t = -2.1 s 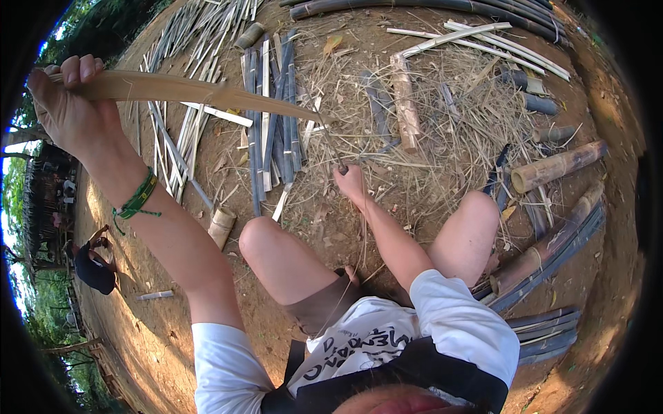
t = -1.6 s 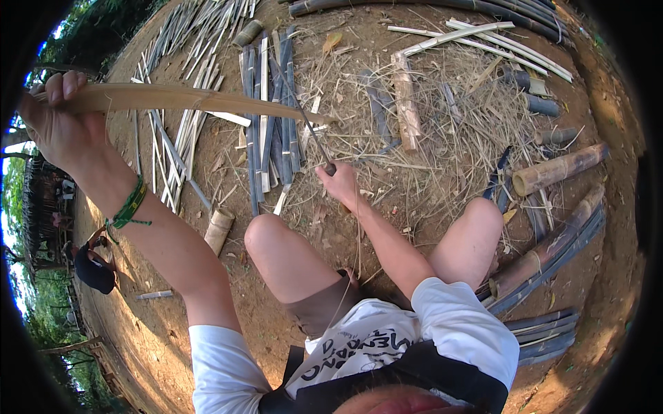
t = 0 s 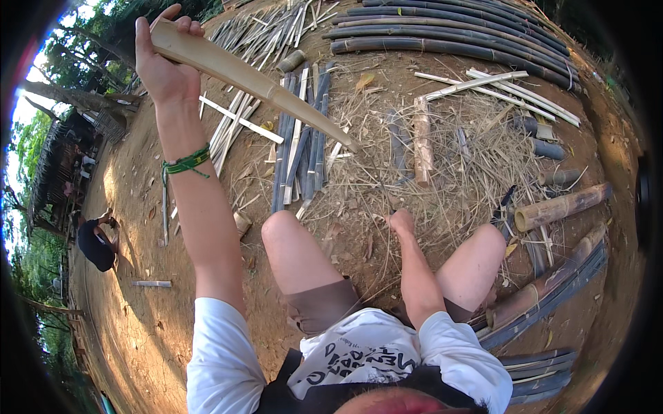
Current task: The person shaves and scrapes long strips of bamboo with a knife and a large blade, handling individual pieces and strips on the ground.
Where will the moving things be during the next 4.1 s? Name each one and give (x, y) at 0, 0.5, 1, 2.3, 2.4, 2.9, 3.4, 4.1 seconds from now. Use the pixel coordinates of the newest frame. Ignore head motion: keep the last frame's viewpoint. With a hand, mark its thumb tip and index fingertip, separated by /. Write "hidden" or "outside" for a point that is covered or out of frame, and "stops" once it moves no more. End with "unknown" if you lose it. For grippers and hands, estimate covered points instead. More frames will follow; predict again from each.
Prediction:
long split bamboo strip: (269, 91) (280, 88) (295, 95) (327, 74) (327, 72) (296, 82) (278, 82) (290, 86)
machete with wooden handle: (386, 195) (406, 154) (406, 199) (416, 213) (416, 213) (407, 209) (404, 186) (354, 167)
left hand: (144, 21)/(175, 16) (152, 4)/(162, 13) (128, 13)/(169, 1) outside outside outside outside outside/(191, 2)
right hand: (389, 215)/(397, 219) (411, 186)/(418, 190) (401, 233)/(412, 226) (434, 131)/(436, 129) (426, 185)/(435, 182) (405, 244)/(417, 238) (394, 202)/(391, 214) (352, 192)/(357, 201)

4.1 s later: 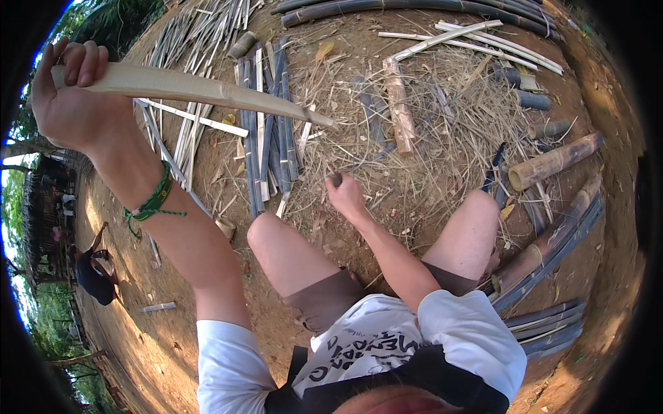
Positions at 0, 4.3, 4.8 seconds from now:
machete with wooden handle: (326, 153) (276, 140) (314, 152)
right hand: (330, 180)/(337, 187) (305, 183)/(315, 192) (318, 184)/(322, 194)

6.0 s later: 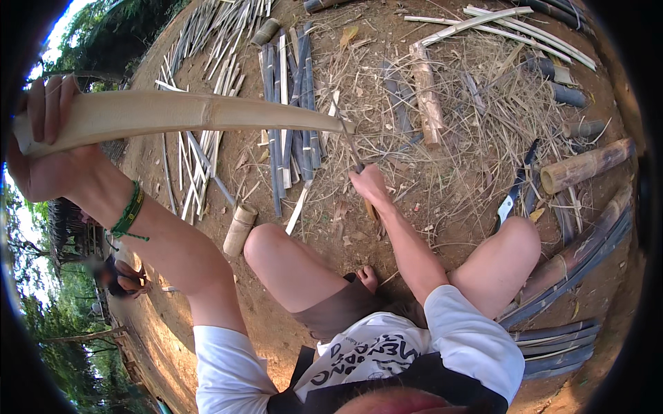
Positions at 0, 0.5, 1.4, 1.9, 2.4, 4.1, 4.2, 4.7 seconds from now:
long split bamboo strip: (207, 112) (206, 113) (205, 114) (215, 93) (228, 69) hidden hidden hidden
machete with wooden handle: (350, 145) (375, 168) (342, 156) (385, 169) (363, 174) (354, 164) (352, 169) (349, 170)
right hand: (352, 173)/(359, 184) (367, 187)/(369, 193) (348, 185)/(353, 189) (386, 190)/(390, 196) (357, 192)/(362, 199) (351, 186)/(354, 193) (350, 188)/(352, 195) (345, 191)/(349, 199)

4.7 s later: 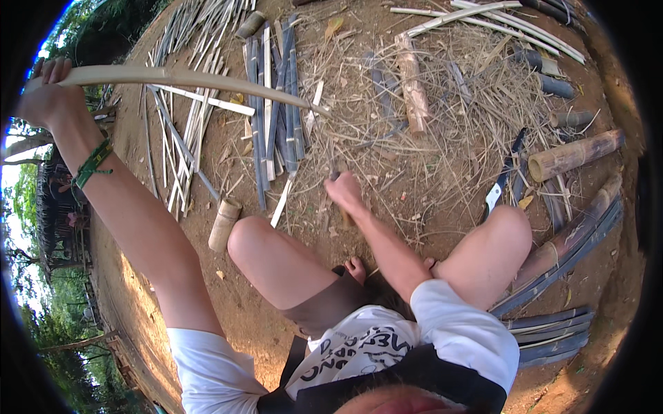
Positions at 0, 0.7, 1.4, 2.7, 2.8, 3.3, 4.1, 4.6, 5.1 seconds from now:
long split bamboo strip: hidden (173, 84) (189, 67) (195, 51) (189, 55) (169, 82) (162, 106) (218, 49) (258, 11)
machete with wooden handle: (333, 160) (291, 134) (358, 165) (352, 165) (351, 161) (317, 144) (330, 149) (315, 123) (313, 115)
right hand: (329, 181)/(333, 190) (322, 174)/(327, 179) (357, 184)/(361, 191) (349, 181)/(350, 186) (350, 184)/(351, 190) (313, 166)/(321, 177) (327, 167)/(334, 180) (326, 139)/(322, 172) (324, 128)/(327, 183)

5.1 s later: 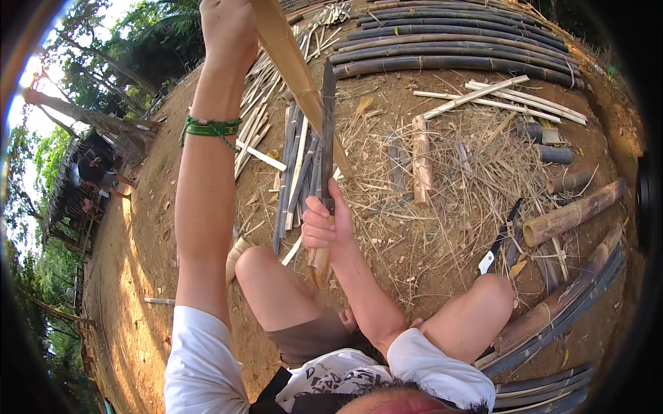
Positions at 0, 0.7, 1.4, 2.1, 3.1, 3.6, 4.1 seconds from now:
long split bamboo strip: (302, 91) (333, 79) (339, 74) (336, 77) (292, 91) (296, 81) (312, 85)
machete with wooden handle: (327, 166) (338, 149) (343, 143) (370, 117) (360, 240) stops
right hand: (334, 177)/(329, 215) (343, 174)/(333, 213) (350, 169)/(342, 215) (376, 156)/(351, 207) (317, 92)/(330, 89) (339, 29)/(325, 48) (366, 77)/(372, 80)

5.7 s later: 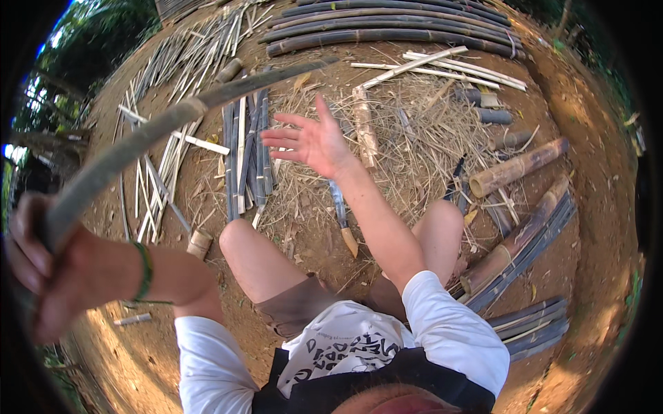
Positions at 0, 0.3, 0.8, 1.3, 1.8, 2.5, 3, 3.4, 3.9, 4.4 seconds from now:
long split bamboo strip: hidden (304, 111) (364, 100) (379, 121) (360, 131) (342, 120) (316, 139) (299, 153) (311, 153) (315, 152)
right hand: (311, 99)/(282, 117) (333, 83)/(329, 73) (378, 85)/(386, 68) (367, 139)/(365, 136) (353, 144)/(353, 141) (344, 149)/(340, 153) (322, 161)/(321, 164) (312, 184)/(311, 188) (318, 188)/(319, 190) (320, 188)/(321, 189)

